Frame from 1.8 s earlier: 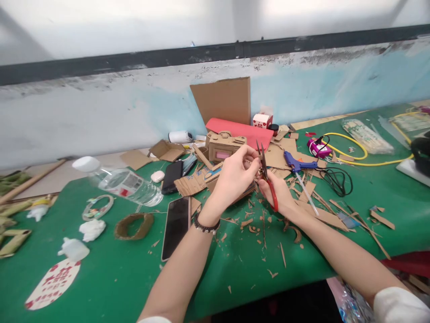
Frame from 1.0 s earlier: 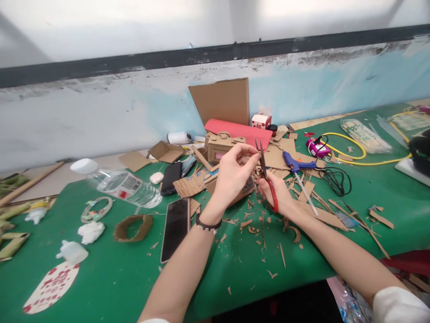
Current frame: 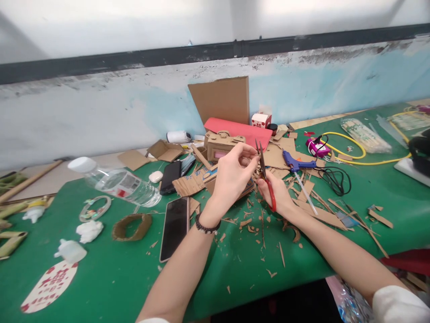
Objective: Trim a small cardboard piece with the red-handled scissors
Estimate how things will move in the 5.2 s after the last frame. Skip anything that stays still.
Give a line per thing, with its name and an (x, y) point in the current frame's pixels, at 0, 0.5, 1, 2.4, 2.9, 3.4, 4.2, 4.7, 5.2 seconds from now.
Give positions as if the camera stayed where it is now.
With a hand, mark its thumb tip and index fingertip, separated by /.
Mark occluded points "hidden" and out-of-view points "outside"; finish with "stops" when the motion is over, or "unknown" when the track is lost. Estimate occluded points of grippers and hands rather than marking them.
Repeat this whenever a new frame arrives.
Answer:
left hand: (258, 158)/(258, 156) (255, 160)/(258, 159) (256, 159)/(258, 159) (263, 154)/(257, 156) (263, 154)/(261, 152) (265, 157)/(263, 155) (266, 160)/(262, 161) (259, 161)/(262, 160) (249, 165)/(250, 165)

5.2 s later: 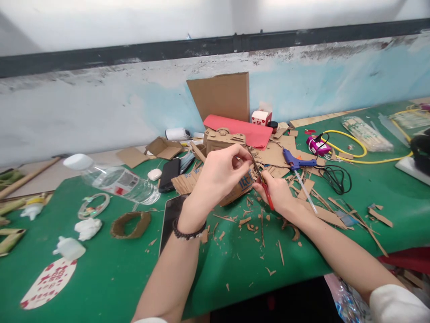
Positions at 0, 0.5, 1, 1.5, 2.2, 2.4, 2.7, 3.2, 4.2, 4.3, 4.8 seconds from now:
red-handled scissors: (261, 179) (263, 174) (266, 171) (268, 173) (266, 173) stops
tiny brown cardboard piece: (251, 161) (246, 156) (247, 176) (253, 182) (255, 184) (256, 185) (256, 186) (254, 185) (252, 182) (253, 182) (255, 185)
left hand: (249, 163)/(250, 163) (247, 155)/(242, 155) (249, 178)/(245, 175) (253, 184)/(251, 180) (257, 186)/(252, 182) (257, 185)/(256, 180) (257, 186)/(253, 184) (253, 183)/(252, 181) (253, 183)/(252, 176) (253, 182)/(252, 178) (255, 185)/(254, 185)
right hand: (252, 182)/(258, 181) (254, 178)/(261, 177) (258, 173)/(263, 176) (260, 177)/(265, 181) stops

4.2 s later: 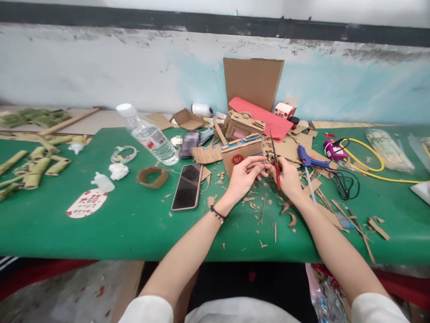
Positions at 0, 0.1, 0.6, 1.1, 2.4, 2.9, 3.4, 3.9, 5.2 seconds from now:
red-handled scissors: (276, 162) (276, 163) (276, 163) (278, 163) (316, 148) (317, 147) (316, 147) (310, 150) (288, 158)
left hand: (267, 165)/(266, 160) (266, 164)/(265, 162) (268, 167)/(266, 168) (247, 175)/(248, 177) (241, 183)/(242, 181) (281, 167)/(280, 166) (284, 167)/(283, 165) (283, 177)/(277, 164) (277, 180)/(273, 175)
right hand: (268, 165)/(271, 166) (268, 165)/(272, 166) (268, 165)/(271, 166) (269, 163)/(273, 166) (306, 148)/(302, 148) (309, 148)/(304, 149) (308, 148)/(304, 151) (303, 149)/(300, 153) (276, 164)/(275, 163)

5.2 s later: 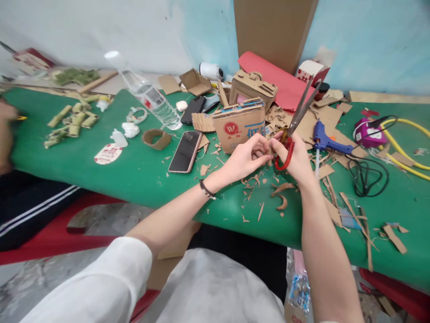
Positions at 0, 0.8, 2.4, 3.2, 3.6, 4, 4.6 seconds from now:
red-handled scissors: (290, 133) (337, 127) (312, 130) (259, 147) (261, 148) (260, 149) (268, 145)
cardboard scrap with blue print: hidden hidden (253, 115) (246, 113) (247, 117) (249, 117) (258, 133)
left hand: (272, 158)/(268, 152) (287, 162)/(285, 163) (254, 117)/(245, 118) (241, 111)/(236, 117) (249, 113)/(242, 125) (249, 113)/(242, 125) (263, 129)/(254, 138)
right hand: (272, 138)/(274, 139) (321, 124)/(322, 128) (292, 127)/(283, 130) (247, 154)/(256, 160) (250, 148)/(254, 161) (250, 148)/(253, 162) (259, 143)/(254, 156)

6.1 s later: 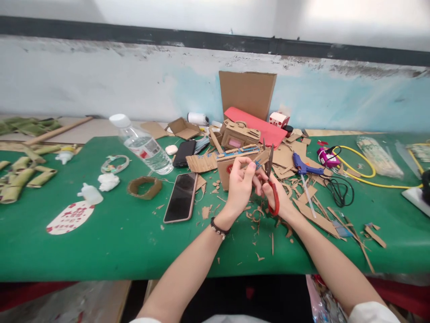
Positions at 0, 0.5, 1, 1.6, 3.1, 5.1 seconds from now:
red-handled scissors: (269, 178) (265, 179) (263, 180) (260, 182) (263, 181) hidden
right hand: (262, 185)/(257, 182) (257, 185)/(254, 181) (255, 187)/(254, 186) (253, 189)/(253, 191) (255, 185)/(256, 193) unknown

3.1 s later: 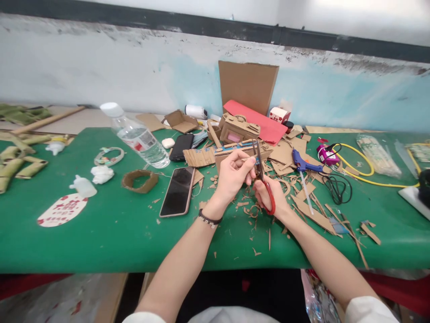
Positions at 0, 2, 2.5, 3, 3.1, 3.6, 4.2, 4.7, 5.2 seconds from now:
red-handled scissors: (261, 177) hidden hidden (262, 176) (262, 177) (263, 176) (268, 176) (284, 168) (280, 166)
cardboard scrap with blue print: (257, 161) (258, 158) (257, 157) (257, 157) (257, 157) (260, 160) (265, 159) (291, 150) (283, 146)
left hand: (259, 157)/(251, 164) (260, 157)/(254, 155) (261, 160)/(250, 160) (259, 160)/(251, 161) (258, 160)/(253, 159) (261, 162)/(257, 163) (264, 159)/(263, 162) (292, 150)/(285, 151) (281, 146)/(278, 149)

